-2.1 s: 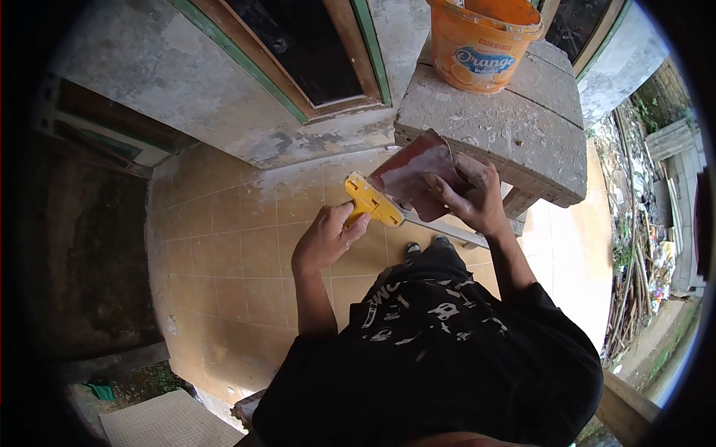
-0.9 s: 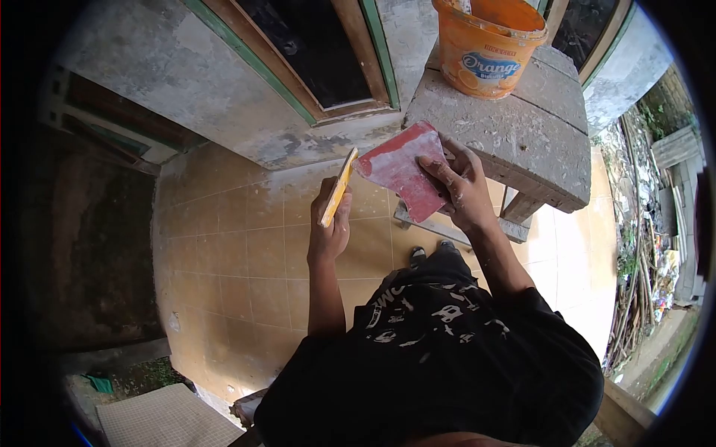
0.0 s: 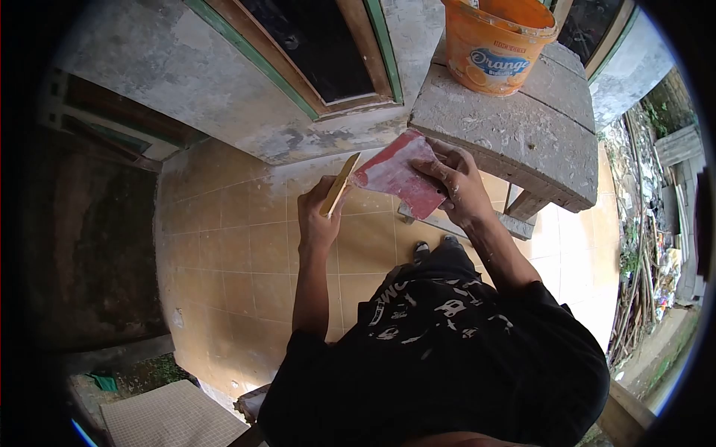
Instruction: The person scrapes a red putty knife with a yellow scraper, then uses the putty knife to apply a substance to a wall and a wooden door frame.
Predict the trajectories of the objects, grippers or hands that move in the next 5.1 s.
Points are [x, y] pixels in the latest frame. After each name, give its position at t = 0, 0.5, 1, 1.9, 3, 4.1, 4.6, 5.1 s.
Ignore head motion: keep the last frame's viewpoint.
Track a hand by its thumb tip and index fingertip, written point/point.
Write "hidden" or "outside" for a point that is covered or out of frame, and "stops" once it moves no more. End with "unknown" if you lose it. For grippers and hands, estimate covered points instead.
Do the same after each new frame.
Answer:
red putty knife: [403, 173] [396, 175] [400, 180] [400, 200] [389, 197] [387, 191] [399, 173] [431, 189]
left hand: [347, 187]/[343, 182] [340, 181]/[337, 175] [341, 185]/[335, 178] [344, 199]/[341, 188] [359, 203]/[362, 190] [354, 196]/[355, 198] [350, 197]/[356, 208] [340, 201]/[328, 189]
right hand: [423, 157]/[421, 141] [412, 159]/[412, 136] [417, 170]/[418, 143] [418, 189]/[413, 164] [410, 188]/[402, 164] [407, 180]/[402, 159] [421, 167]/[423, 144] [452, 186]/[463, 152]

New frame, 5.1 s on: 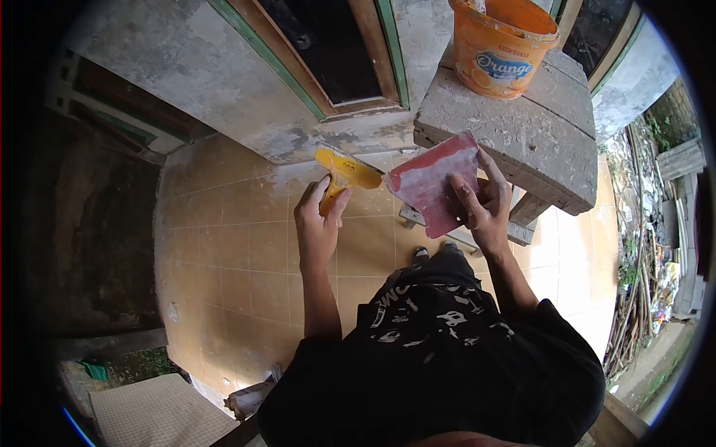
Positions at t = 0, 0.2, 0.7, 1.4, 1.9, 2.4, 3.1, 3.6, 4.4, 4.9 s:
yellow scraper: [343, 175] [347, 176] [358, 178] [376, 185] [366, 176] [387, 201] [365, 189] [369, 188] [375, 186] [382, 191]
red putty knife: [435, 182] [436, 180] [436, 179] [417, 164] [431, 167] [416, 169] [423, 188] [435, 181] [430, 176] [421, 167]
left hand: [345, 192]/[334, 180] [350, 194]/[336, 180] [359, 198]/[342, 182] [379, 203]/[365, 184] [368, 197]/[353, 180] [381, 216]/[372, 195] [366, 212]/[354, 192] unknown
right hand: [456, 179]/[467, 149] [453, 177]/[464, 145] [455, 175]/[464, 147] [439, 157]/[446, 136] [448, 157]/[456, 137] [433, 158]/[431, 140] [440, 174]/[439, 151] [454, 171]/[457, 147] [446, 163]/[447, 144] [441, 157]/[446, 136]

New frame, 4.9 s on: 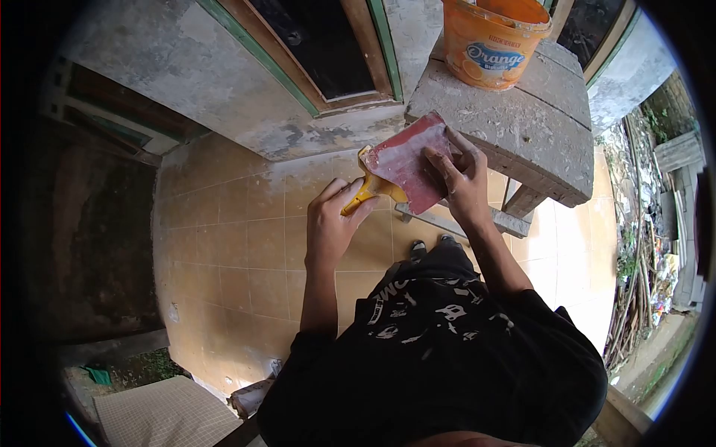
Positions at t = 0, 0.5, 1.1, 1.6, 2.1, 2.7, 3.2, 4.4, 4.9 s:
yellow scraper: [374, 186] [371, 183] [375, 179] [365, 177] [351, 179] [320, 158] [346, 174] [418, 175] [433, 173]
red putty knife: [412, 161] [408, 154] [431, 147] [432, 164] [422, 167] [423, 181] [411, 150] [513, 138] [581, 53]
left hand: [373, 201]/[361, 183] [374, 197]/[360, 184] [370, 198]/[354, 184] [360, 196]/[345, 183] [348, 198]/[334, 185] [321, 177]/[304, 166] [340, 192]/[325, 174] [419, 201]/[410, 188] [438, 202]/[437, 186]
right hand: [432, 150]/[438, 129] [428, 149]/[434, 129] [450, 139]/[462, 117] [446, 162]/[453, 136] [432, 171]/[429, 138] [428, 192]/[415, 164] [416, 157]/[416, 127] [544, 142]/[568, 112] [625, 73]/[634, 57]

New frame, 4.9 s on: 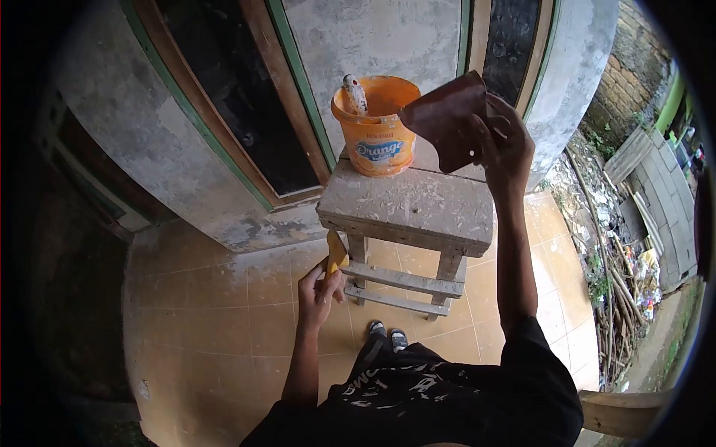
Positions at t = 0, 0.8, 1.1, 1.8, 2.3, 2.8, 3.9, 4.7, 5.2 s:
yellow scraper: [336, 253] [334, 247] [324, 250] [299, 262] [195, 305] [155, 306] [113, 256] [115, 210] [125, 176]
red putty knife: [447, 120] [410, 106] [418, 162] [418, 162] [418, 162] hidden hidden hidden hidden
left hand: [340, 275]/[341, 262] [323, 262]/[343, 258] [313, 265]/[335, 261] [294, 276]/[307, 266] [194, 318]/[203, 315] [156, 314]/[162, 308] [113, 259]/[118, 260] [113, 214]/[115, 215] [125, 182]/[128, 183]
right hand: [472, 121]/[487, 99] [444, 99]/[453, 102] [415, 124]/[428, 108] [323, 291]/[319, 281] [202, 314]/[208, 323] [160, 309]/[164, 319] [114, 257]/[118, 264] [113, 212]/[115, 218] [123, 177]/[123, 183]

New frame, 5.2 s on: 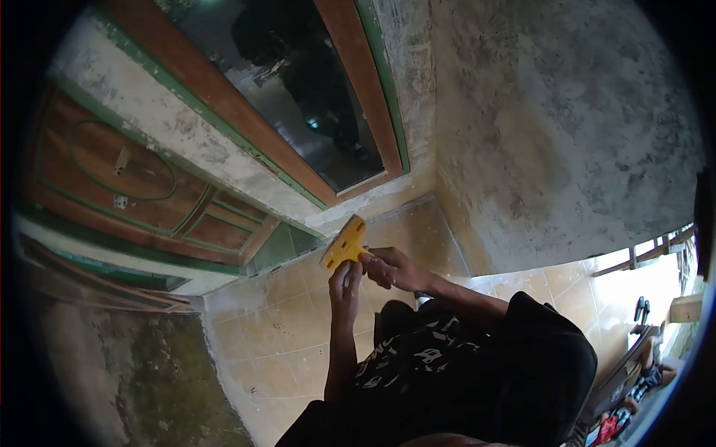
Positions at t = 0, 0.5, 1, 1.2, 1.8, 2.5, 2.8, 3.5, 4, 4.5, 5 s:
yellow scraper: [347, 246] [363, 166] [371, 111] [381, 92] [385, 75] [377, 80] [377, 80] [394, 76] [405, 67] stops
left hand: [357, 265]/[361, 264] [365, 184]/[370, 191] [366, 123]/[373, 123] [371, 101]/[378, 103] [394, 88]/[393, 91] [389, 89]/[388, 93] [388, 88]/[389, 95] [409, 89]/[403, 91] [418, 80]/[410, 81] [418, 78]/[413, 80] [395, 77]/[393, 80]
right hand: [368, 257]/[366, 277] [374, 170]/[370, 194] [382, 115]/[374, 131] [392, 97]/[384, 113] [393, 81]/[385, 94] [383, 81]/[378, 96] [385, 81]/[379, 96] [398, 80]/[393, 92] [408, 72]/[401, 81] stops

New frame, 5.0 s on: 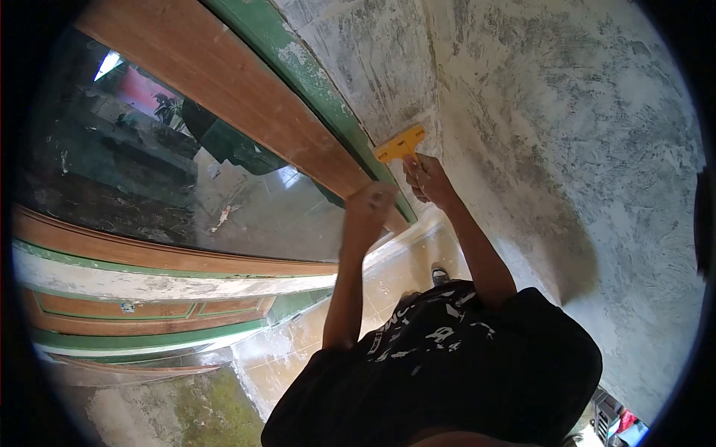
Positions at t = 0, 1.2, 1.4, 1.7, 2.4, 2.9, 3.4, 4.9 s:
yellow scraper: [402, 146] [399, 148] [401, 146] [386, 130] [409, 163] [436, 367] outside [682, 315]
left hand: [391, 188]/[388, 186] [428, 178]/[421, 176] [428, 177]/[416, 174] [418, 170]/[407, 166] [439, 203]/[433, 197] [391, 384]/[392, 366] outside [677, 319]/[674, 316]
right hand: [407, 158]/[407, 175] [402, 157]/[407, 174] [404, 158]/[404, 174] [392, 141]/[391, 160] [413, 177]/[410, 191] [441, 381]/[432, 380] outside unknown

